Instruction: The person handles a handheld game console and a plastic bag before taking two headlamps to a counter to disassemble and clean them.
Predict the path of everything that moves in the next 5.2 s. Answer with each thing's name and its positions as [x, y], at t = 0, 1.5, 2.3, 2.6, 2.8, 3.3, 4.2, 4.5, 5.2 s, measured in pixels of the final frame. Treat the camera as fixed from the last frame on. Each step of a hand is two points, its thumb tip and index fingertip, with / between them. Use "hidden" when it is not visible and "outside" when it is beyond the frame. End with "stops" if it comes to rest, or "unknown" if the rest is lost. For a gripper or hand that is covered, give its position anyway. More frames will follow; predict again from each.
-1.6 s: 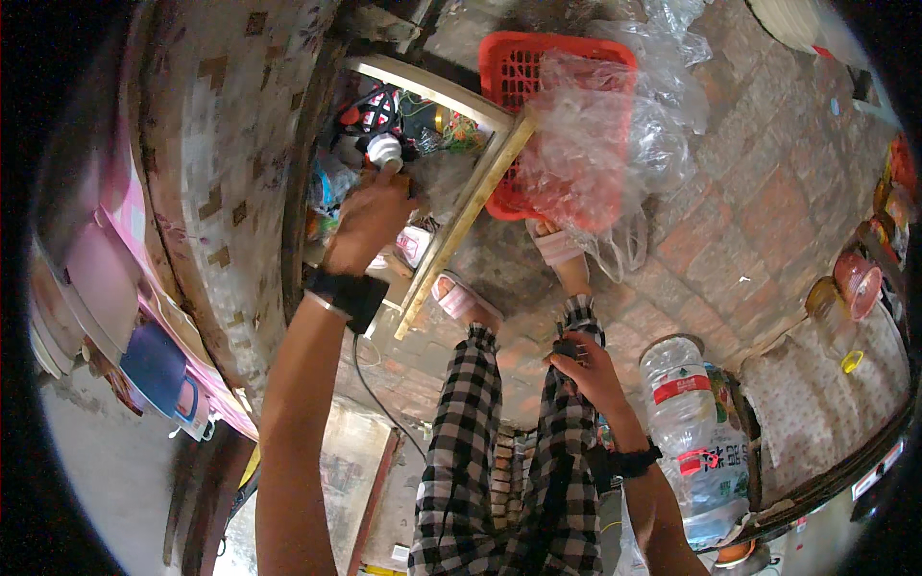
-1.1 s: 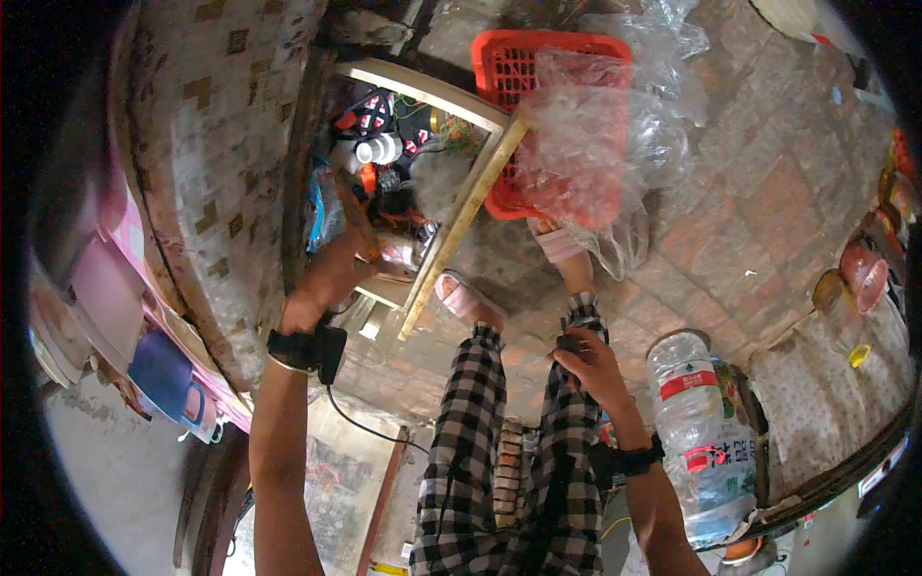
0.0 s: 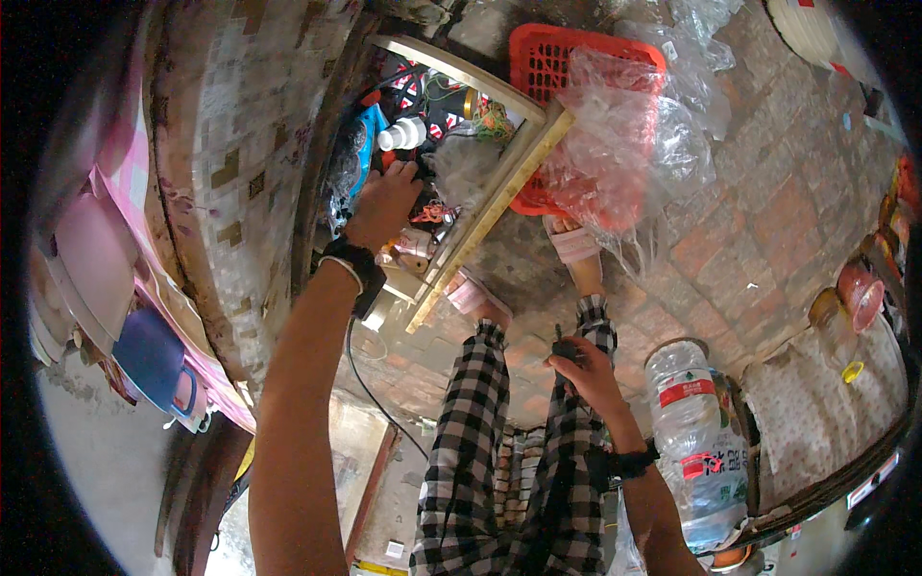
black headlamp with gold rim and green button: [405, 170] [462, 237] [569, 297] [563, 317] [567, 341] [560, 502] outside hidden outside
black headlamp with gold rim: [455, 104] [455, 104] [448, 108] [428, 128] [421, 196] [316, 384] [226, 483] [240, 516] [336, 504]
black charger with cable: [566, 350] [512, 222] [588, 281] [586, 292] [594, 310] [554, 368] outside hidden hidden
left hand: [405, 201]/[412, 184] [448, 271]/[432, 239] [436, 118]/[419, 108] [410, 147]/[409, 146] [402, 209]/[423, 205] [329, 373]/[348, 340] [260, 464]/[268, 447] [272, 492]/[278, 485] [355, 482]/[368, 474]
right hand: [559, 357]/[559, 346] [476, 220]/[489, 200] [605, 282]/[576, 269] [598, 305]/[580, 284] [603, 326]/[583, 296] [606, 469]/[593, 384] outside/[286, 550] unknown

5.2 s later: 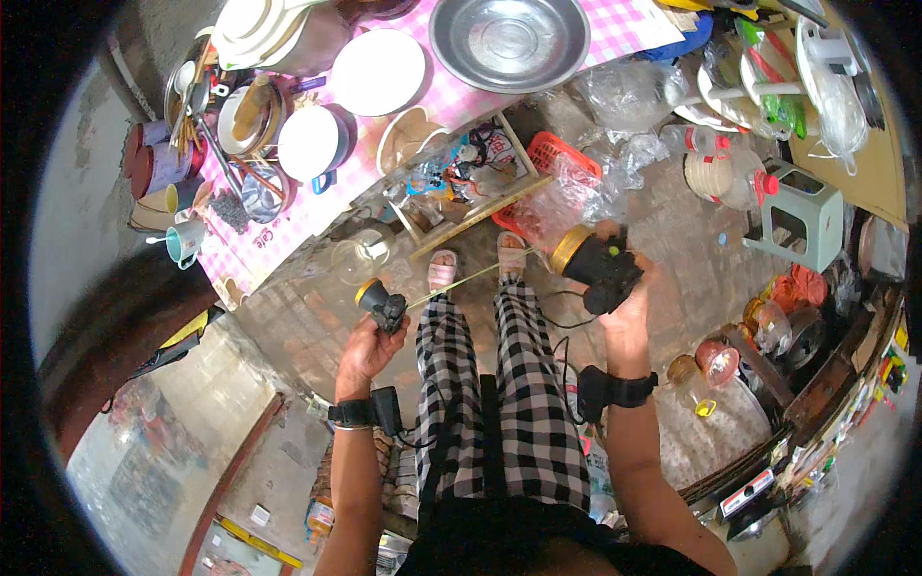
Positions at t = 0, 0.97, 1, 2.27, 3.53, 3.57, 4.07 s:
black headlamp with gold rim and green button: [595, 266] [632, 280] [618, 284] [436, 340] [419, 333] [423, 332] [456, 291]
black headlamp with gold rim: [380, 304] [321, 310] [321, 308] [357, 272] [369, 259] stops
black charger with cable: hidden hidden hidden [456, 306] [459, 293] [462, 291] [479, 247]
left hand: [382, 308]/[394, 305] [318, 314]/[337, 305] [320, 311]/[339, 303] [366, 276]/[379, 261] [356, 263]/[381, 256] [355, 261]/[379, 254] [361, 267]/[383, 263]
right hand: [648, 254]/[604, 231] [668, 271]/[655, 243] [657, 274]/[643, 246] [443, 341]/[432, 308] [434, 323]/[436, 314] [436, 321]/[437, 312] [476, 263]/[455, 251]

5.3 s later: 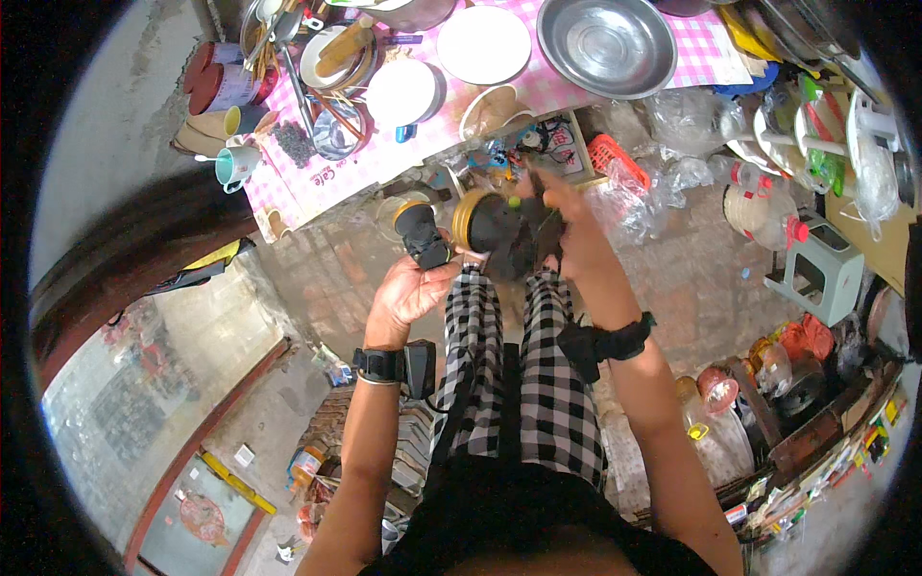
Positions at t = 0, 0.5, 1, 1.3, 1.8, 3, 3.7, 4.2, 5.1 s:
black headlamp with gold rim and green button: [504, 229] [497, 202] [504, 251] [482, 237] [596, 161] [564, 194] [501, 277] [502, 461] [451, 559]
black headlamp with gold rim: [421, 233] [435, 233] [426, 227] [432, 236] [416, 240] [401, 279] [374, 237] [495, 375] [481, 564]
black charger with cable: [536, 184] [530, 144] [535, 188] [511, 165] [628, 116] hidden [542, 266] [540, 485] [447, 564]
left hand: [432, 246]/[447, 238] [449, 244]/[468, 239] [440, 249]/[465, 240] [448, 247]/[465, 237] [429, 237]/[475, 222] [418, 286]/[431, 265] [380, 246]/[396, 240] [473, 383]/[516, 367] [468, 566]/[489, 560]
right hand: [517, 226]/[514, 188] [535, 156]/[497, 145] [539, 211]/[499, 204] [518, 201]/[472, 190] [638, 122]/[608, 116] [558, 164]/[563, 170] [513, 276]/[524, 204] [507, 477]/[557, 452] [449, 565]/[456, 566]

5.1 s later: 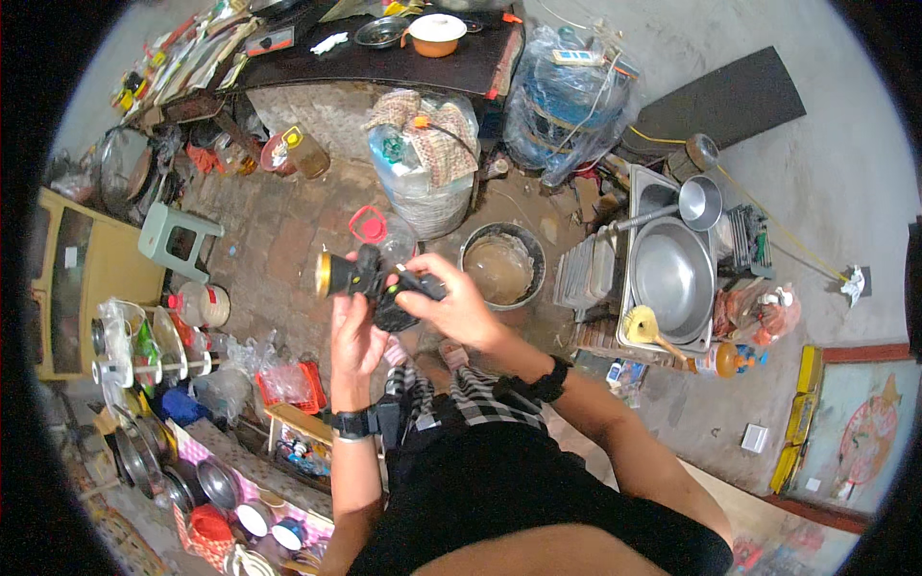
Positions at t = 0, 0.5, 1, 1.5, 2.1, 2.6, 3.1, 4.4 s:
black headlamp with gold rim and green button: [399, 304] [420, 198] [399, 125] [423, 114] [424, 114] [426, 106] [434, 101] [434, 111]
black headlamp with gold rim: [350, 274] [386, 161] [379, 99] [402, 95] [400, 101] [403, 96] [411, 92] [415, 101]
black charger with cable: [422, 284] [506, 214] [537, 86] [564, 46] [560, 50] [558, 49] [556, 49] [551, 53]
left hand: [356, 294]/[354, 259] [379, 173]/[392, 155] [372, 106]/[383, 98] [395, 97]/[406, 98] [398, 104]/[406, 104] [399, 97]/[407, 98] [408, 93]/[415, 94] [412, 99]/[419, 103]
right hand: [403, 296]/[408, 271] [504, 200]/[487, 199] [532, 103]/[543, 115] [564, 58]/[572, 63] [569, 60]/[573, 65] stops

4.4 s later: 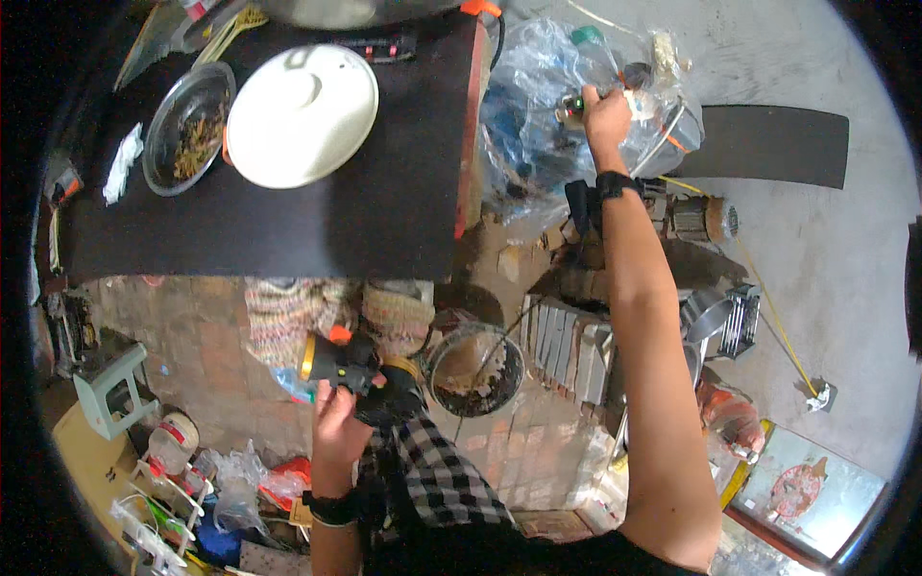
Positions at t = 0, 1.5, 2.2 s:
black headlamp with gold rim and green button: [392, 392] [454, 267] [441, 259]
black headlamp with gold rim: [340, 360] [418, 194] [413, 180]
left hand: [340, 382]/[345, 344] [413, 223]/[439, 211] [436, 223]/[422, 212]
right hand: [587, 86]/[604, 100] [525, 226]/[522, 198] [486, 219]/[490, 212]

